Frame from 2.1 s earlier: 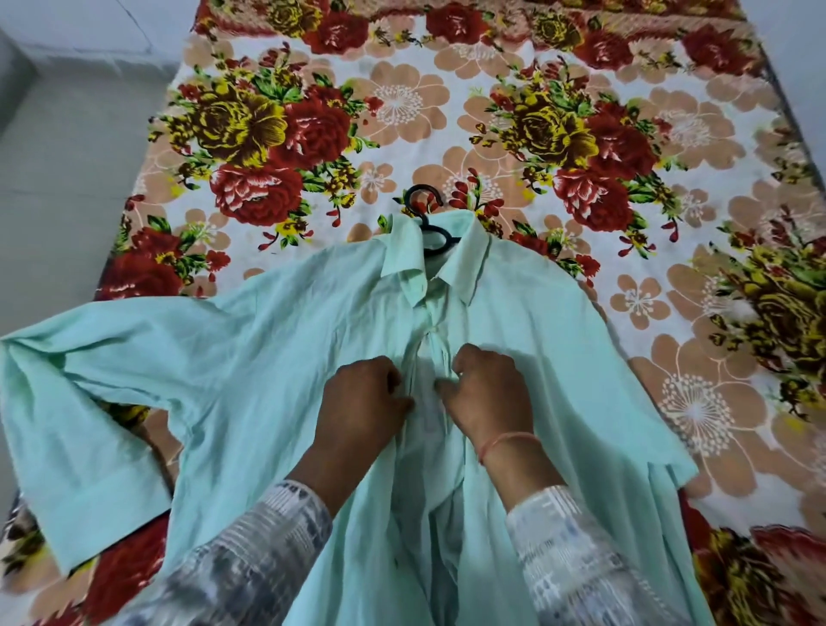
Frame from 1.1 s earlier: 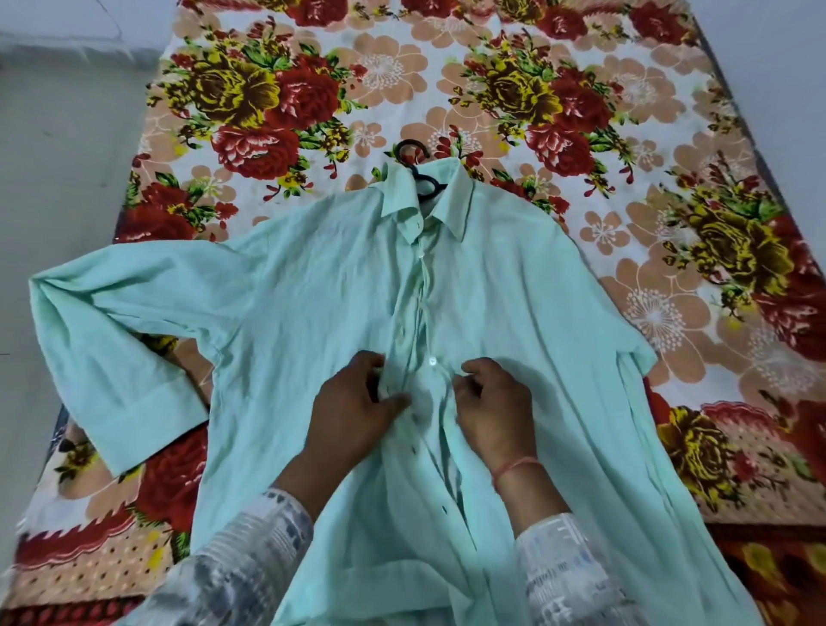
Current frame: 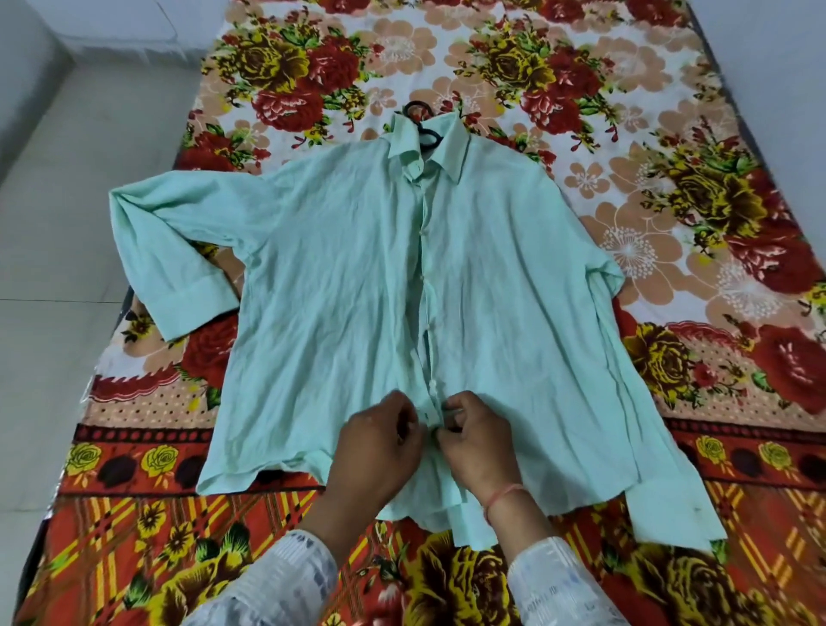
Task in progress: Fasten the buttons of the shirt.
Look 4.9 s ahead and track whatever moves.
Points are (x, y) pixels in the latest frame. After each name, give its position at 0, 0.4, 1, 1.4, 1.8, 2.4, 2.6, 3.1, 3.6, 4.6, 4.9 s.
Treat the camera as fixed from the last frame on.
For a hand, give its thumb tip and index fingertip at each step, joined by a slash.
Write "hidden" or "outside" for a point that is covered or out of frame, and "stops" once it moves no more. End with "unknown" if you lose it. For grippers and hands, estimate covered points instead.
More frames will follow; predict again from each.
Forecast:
left hand: (431, 424)/(412, 423) (404, 450)/(411, 432) (414, 451)/(410, 434) (401, 443)/(399, 425) (387, 433)/(389, 424) (409, 437)/(400, 427) (418, 445)/(402, 432) (410, 440)/(394, 434) (405, 382)/(403, 380) (402, 387)/(402, 381) (406, 391)/(399, 385)
right hand: (440, 429)/(443, 408) (445, 441)/(454, 427) (438, 438)/(442, 430) (427, 436)/(427, 431) (436, 432)/(430, 426) (428, 434)/(427, 427) (426, 432)/(422, 427) (423, 433)/(424, 426) (428, 388)/(421, 388) (419, 379)/(417, 385) (423, 384)/(419, 400)

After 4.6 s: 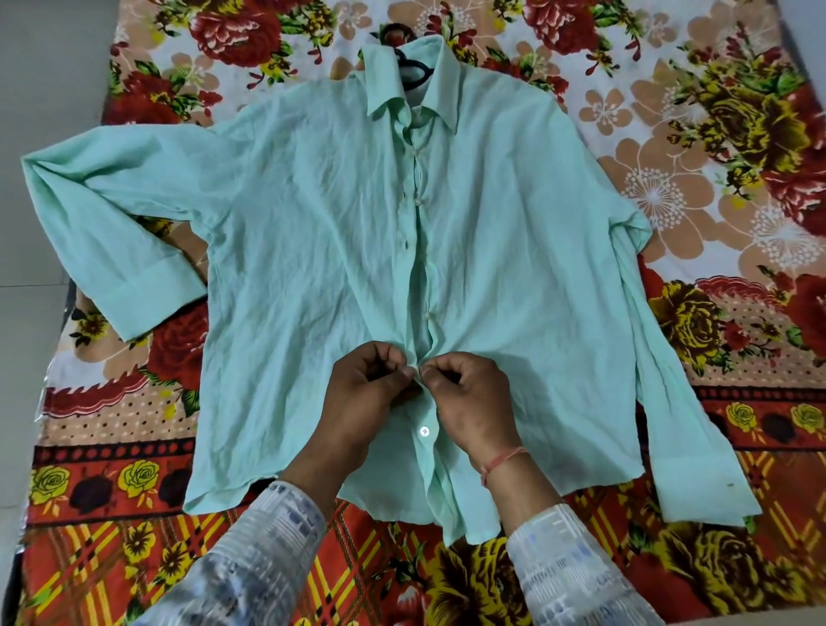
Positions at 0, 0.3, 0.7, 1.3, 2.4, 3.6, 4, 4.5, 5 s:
left hand: (406, 377)/(405, 371) (410, 381)/(403, 377) (407, 384)/(399, 385) (419, 313)/(406, 307) (406, 313)/(390, 304) (402, 250)/(394, 241) (397, 254)/(392, 243) (399, 252)/(398, 242) (410, 257)/(399, 245)
right hand: (425, 367)/(423, 374) (430, 372)/(426, 390) (424, 365)/(430, 389) (440, 316)/(425, 300) (417, 302)/(410, 299) (425, 249)/(421, 243) (418, 250)/(415, 252) (416, 242)/(413, 247) (413, 244)/(411, 245)

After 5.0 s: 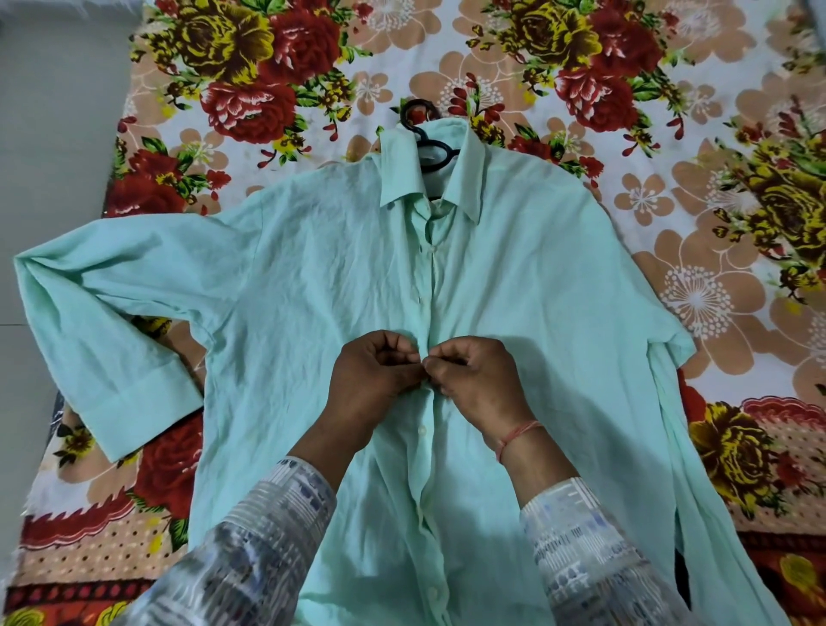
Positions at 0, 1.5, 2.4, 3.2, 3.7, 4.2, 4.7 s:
mint green button-up shirt: (422, 398) (422, 397) (426, 391) (425, 394) (424, 379) stops
left hand: (425, 374)/(413, 360) (413, 311)/(409, 302) (412, 297)/(409, 290) (398, 294)/(398, 288) (428, 233)/(417, 235) (403, 249)/(398, 237) (408, 247)/(405, 237)
right hand: (428, 360)/(427, 362) (439, 314)/(431, 301) (436, 287)/(432, 284) (443, 284)/(433, 281) (437, 251)/(427, 240) (424, 251)/(422, 245) (426, 238)/(421, 243)

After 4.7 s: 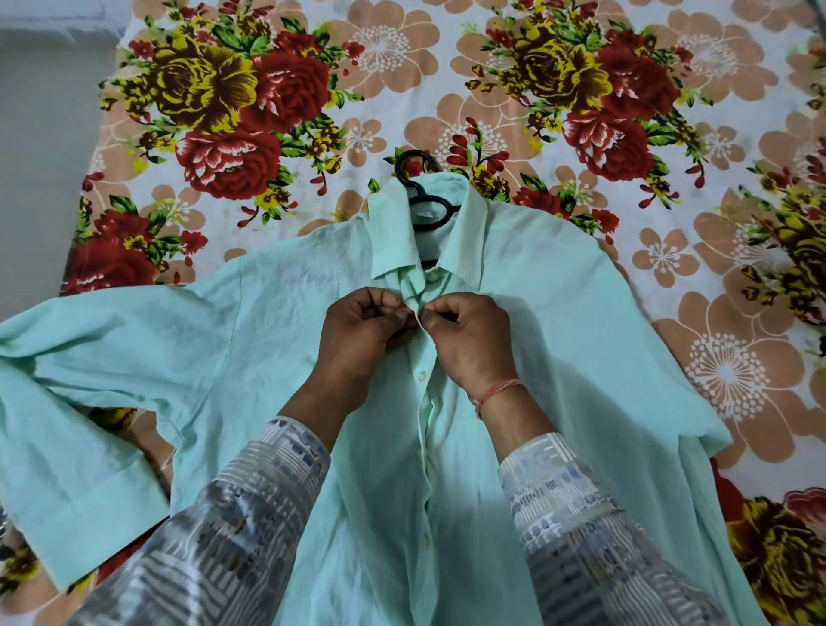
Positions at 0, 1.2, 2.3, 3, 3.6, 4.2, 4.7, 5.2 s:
mint green button-up shirt: (427, 480) (425, 477) (428, 465) stops
left hand: (404, 322)/(401, 315) (419, 326)/(405, 319) (422, 268)/(409, 269) (401, 274)/(397, 270) (401, 273)/(396, 266) (412, 278)/(399, 267) (404, 280)/(404, 270) (414, 281)/(400, 263)
right hand: (425, 312)/(419, 316) (442, 311)/(435, 300) (434, 270)/(420, 265) (419, 261)/(414, 259) (428, 263)/(423, 264) (419, 265)/(420, 274) (426, 272)/(414, 266) (428, 266)/(420, 271)

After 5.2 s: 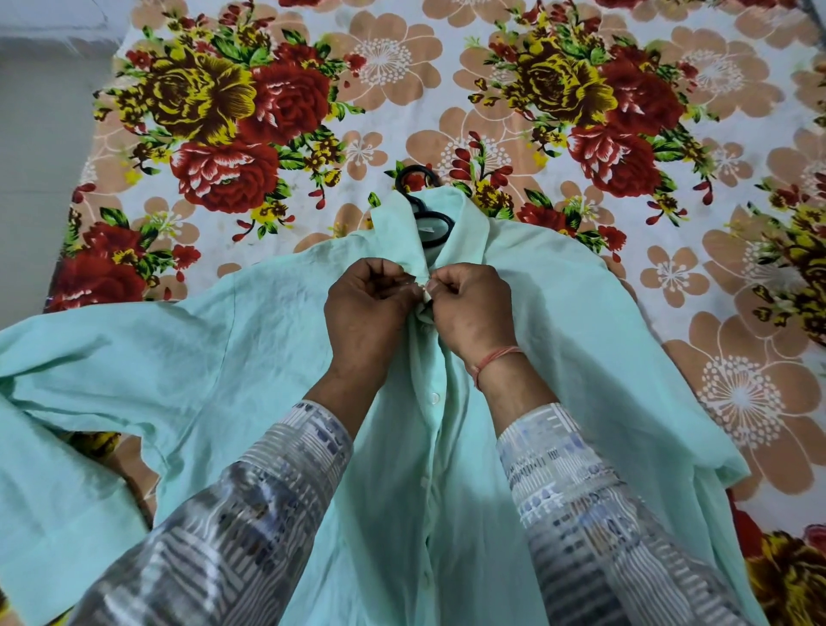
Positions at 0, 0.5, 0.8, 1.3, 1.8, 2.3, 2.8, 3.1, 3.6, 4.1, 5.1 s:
mint green button-up shirt: (427, 490) (427, 490) (427, 489) (428, 490) (428, 490) (427, 488) (431, 515) (431, 515) (431, 525) (379, 588) (365, 612)
left hand: (415, 300)/(400, 281) (413, 294)/(408, 280) (415, 297)/(407, 287) (419, 297)/(410, 292) (414, 294)/(405, 286) (415, 305)/(401, 297) (379, 348)/(359, 337) (223, 441)/(196, 432) (77, 595)/(47, 573) outside outside
right hand: (430, 283)/(421, 289) (426, 284)/(421, 283) (431, 289)/(423, 287) (438, 287)/(444, 271) (448, 286)/(451, 274) (451, 281)/(462, 280) (414, 310)/(411, 315) (242, 405)/(242, 413) (85, 581)/(91, 497) (1, 600)/outside outside

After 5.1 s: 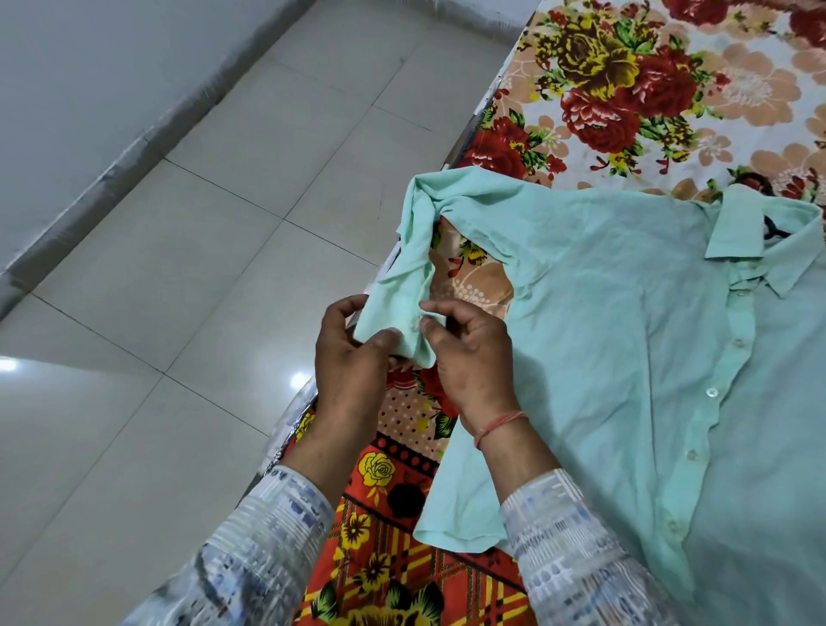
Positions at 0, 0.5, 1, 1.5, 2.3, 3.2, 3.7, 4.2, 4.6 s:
mint green button-up shirt: (684, 435) (686, 437) (688, 438) (688, 437) (687, 435) (689, 439) (689, 439) (742, 464) (810, 515)
left hand: (398, 332)/(380, 302) (421, 332)/(409, 314) (427, 342)/(421, 322) (442, 338)/(436, 327) (426, 329)/(425, 305) (587, 306)/(593, 304) outside outside outside
right hand: (425, 321)/(420, 308) (431, 328)/(431, 313) (455, 336)/(436, 329) (441, 343)/(445, 336) (447, 332)/(442, 320) (598, 312)/(589, 308) outside outside outside

